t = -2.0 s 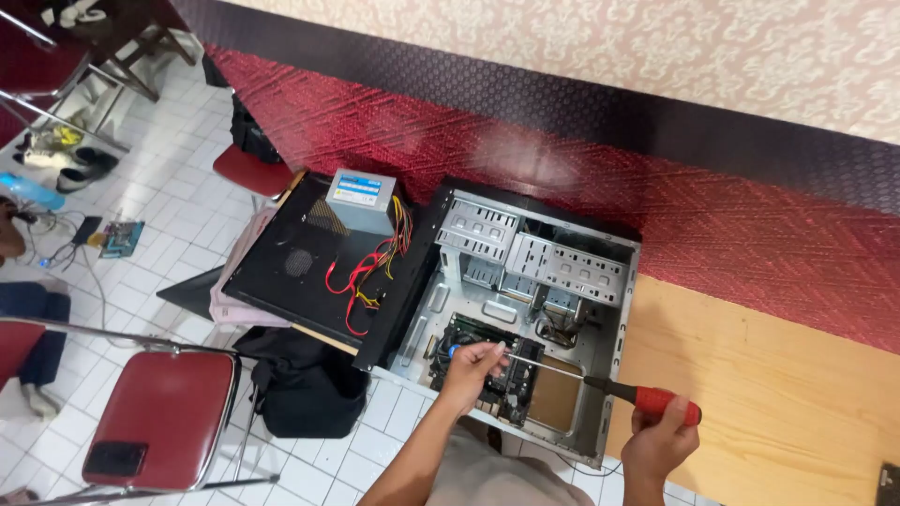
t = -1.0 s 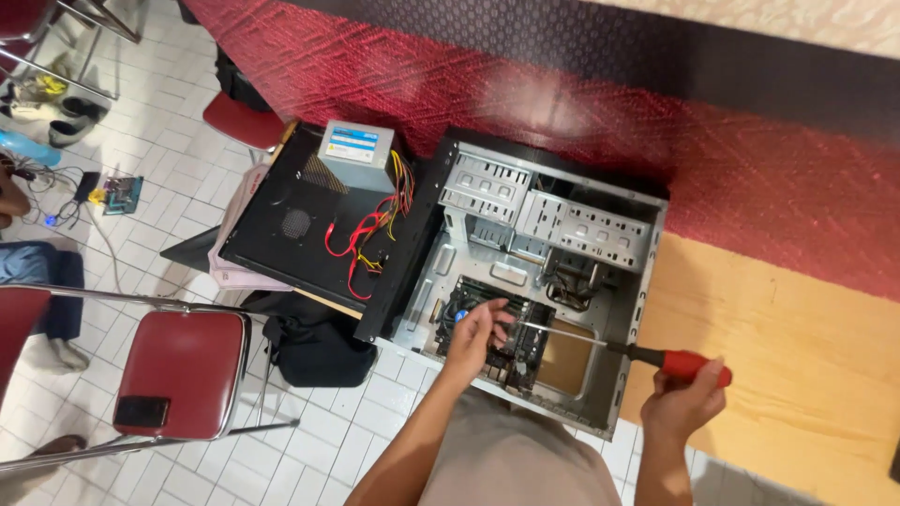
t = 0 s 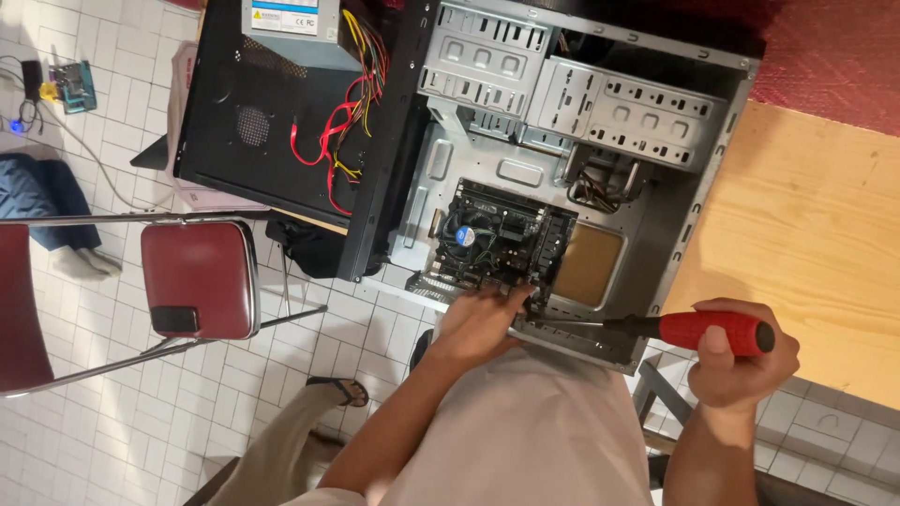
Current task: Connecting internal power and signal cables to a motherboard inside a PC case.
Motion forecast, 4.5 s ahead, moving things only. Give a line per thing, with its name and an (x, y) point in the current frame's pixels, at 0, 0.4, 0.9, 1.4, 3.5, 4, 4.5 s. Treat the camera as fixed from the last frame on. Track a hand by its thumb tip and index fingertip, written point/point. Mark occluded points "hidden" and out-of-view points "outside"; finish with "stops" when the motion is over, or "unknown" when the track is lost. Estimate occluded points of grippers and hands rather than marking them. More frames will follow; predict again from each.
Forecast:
red-handled screwdriver: (658, 327) (642, 333) (625, 332) (592, 350) (514, 398) (502, 368) (491, 366)
left hand: (524, 348)/(529, 285) (516, 343)/(518, 303) stops
right hand: (716, 326)/(704, 309) (689, 334)/(685, 317) (662, 333)/(665, 316) (594, 368)/(603, 342) (489, 385)/(486, 386) (469, 375)/(483, 370) (472, 339)/(459, 350)

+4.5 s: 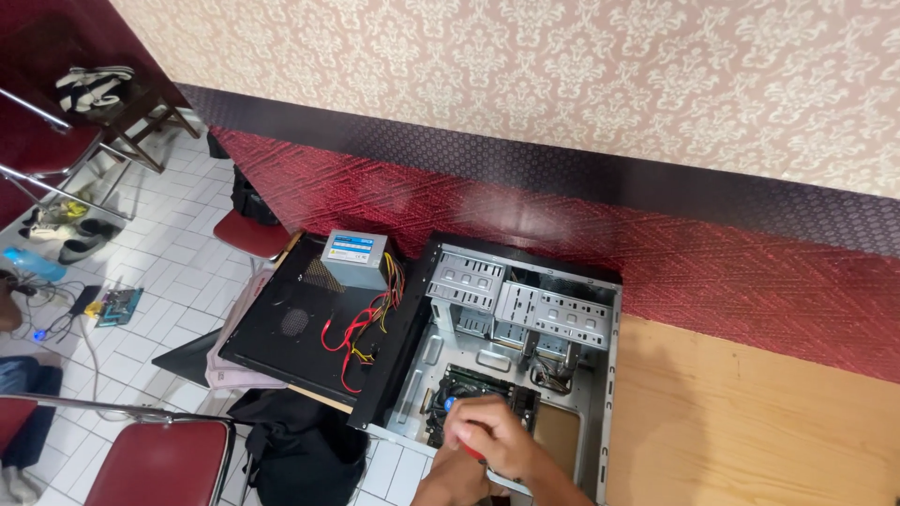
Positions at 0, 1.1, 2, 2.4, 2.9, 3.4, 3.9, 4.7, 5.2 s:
red-handled screwdriver: (471, 450) (480, 466) (495, 462) (479, 467) (479, 442) (479, 460) (482, 443) (472, 452) (487, 472)
right hand: (458, 420)/(447, 444) (470, 436)/(462, 469) (479, 448)/(468, 467) (468, 444)/(465, 478) (478, 414)/(465, 444) (463, 443)/(463, 465) (466, 431)/(469, 443) (463, 432)/(455, 455) (474, 458)/(475, 473)

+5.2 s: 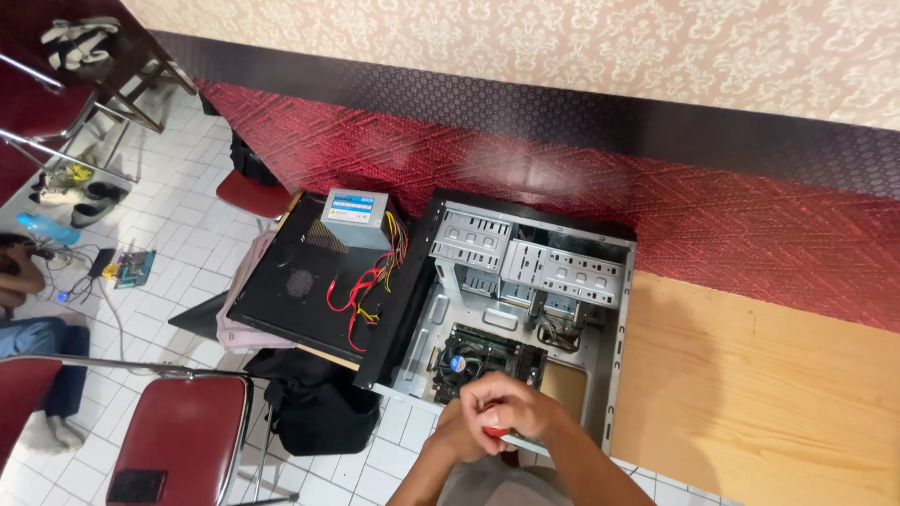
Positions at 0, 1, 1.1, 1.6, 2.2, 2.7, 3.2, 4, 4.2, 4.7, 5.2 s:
red-handled screwdriver: (494, 429) (481, 414) (490, 417) (475, 417) (476, 413) (477, 396) (482, 394) (485, 405) (494, 403) (494, 413) (491, 424)
left hand: (512, 440)/(501, 433) (510, 438)/(503, 409) (515, 449)/(506, 416) (505, 440)/(504, 409) (513, 443)/(501, 419) (510, 444)/(501, 414) (513, 444)/(499, 418) (505, 439)/(502, 414) (506, 441)/(501, 413) (516, 447)/(509, 408) (529, 454)/(506, 429)
right hand: (480, 415)/(481, 429) (465, 401)/(458, 422) (468, 401)/(477, 420) (472, 386)/(461, 409) (479, 401)/(456, 407) (470, 384)/(462, 400) (482, 374)/(467, 374) (483, 405)/(463, 395) (473, 406)/(485, 392) (484, 410)/(482, 404) (497, 404)/(480, 430)

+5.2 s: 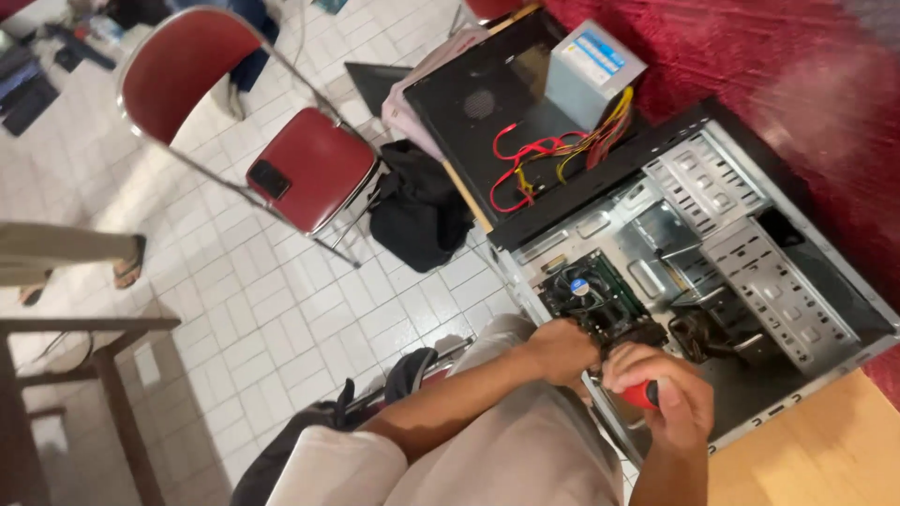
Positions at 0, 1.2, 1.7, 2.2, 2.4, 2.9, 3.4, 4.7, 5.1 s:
red-handled screwdriver: (636, 394) (629, 392) (635, 385) (648, 391) (651, 396) (656, 394) (664, 391) (643, 411) (650, 404)
right hand: (662, 386)/(614, 386) (631, 370)/(606, 398) (634, 360)/(609, 372) (636, 391)/(653, 377) (642, 399)/(655, 377) (648, 407)/(673, 393) (643, 402)/(684, 393) (632, 420)/(646, 397) (648, 419)/(672, 407)

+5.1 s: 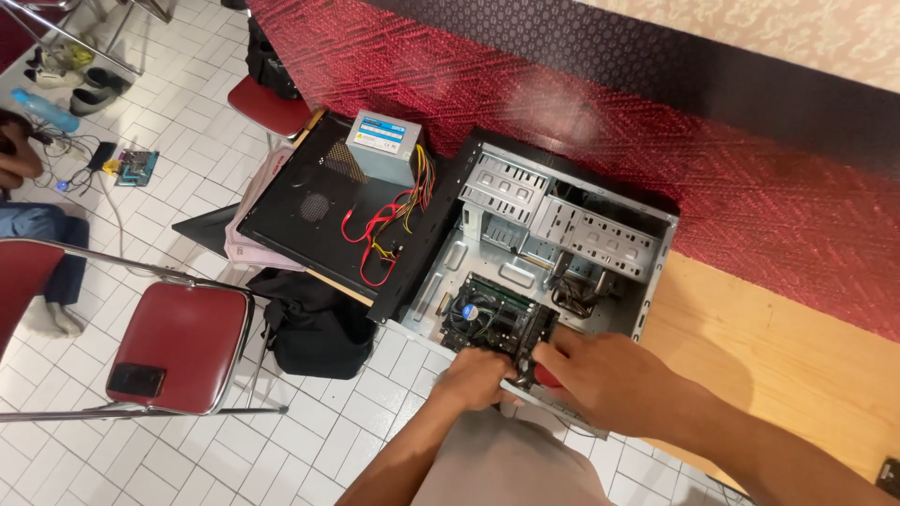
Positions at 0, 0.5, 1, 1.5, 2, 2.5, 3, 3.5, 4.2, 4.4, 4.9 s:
red-handled screwdriver: (544, 375) (544, 347) (536, 346) (537, 361) (523, 357) (531, 359) (519, 367) (781, 455) (679, 380) (678, 367) (668, 355)
left hand: (523, 403)/(512, 383) (523, 406)/(510, 386) (522, 403)/(506, 386) (522, 404)/(509, 386) (511, 399)/(507, 389) (506, 394)/(506, 383) (507, 403)/(518, 374) (491, 411)/(506, 373) (505, 401)/(518, 368) stops
right hand: (549, 389)/(559, 368) (542, 369)/(547, 343) (543, 364)/(540, 341) (523, 385)/(559, 353) (524, 371)/(550, 360) (526, 379)/(559, 382) (534, 410)/(542, 397) (813, 502)/outside (658, 386)/(663, 413) (654, 370)/(662, 402) (663, 388)/(648, 411)

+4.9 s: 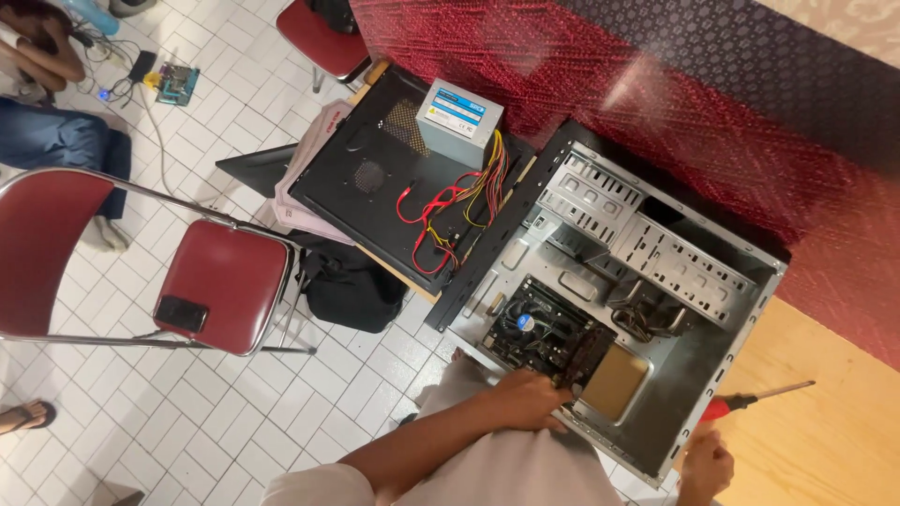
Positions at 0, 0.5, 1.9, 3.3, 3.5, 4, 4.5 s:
left hand: (561, 433)/(566, 397) (468, 258)/(468, 271) (437, 235)/(437, 237) (513, 389)/(509, 375) stops
right hand: (721, 430)/(695, 444) (656, 499)/(635, 501) (650, 488)/(630, 480) (635, 338)/(633, 358) (635, 352)/(624, 364) (617, 323)/(619, 324) (618, 318)/(626, 329)

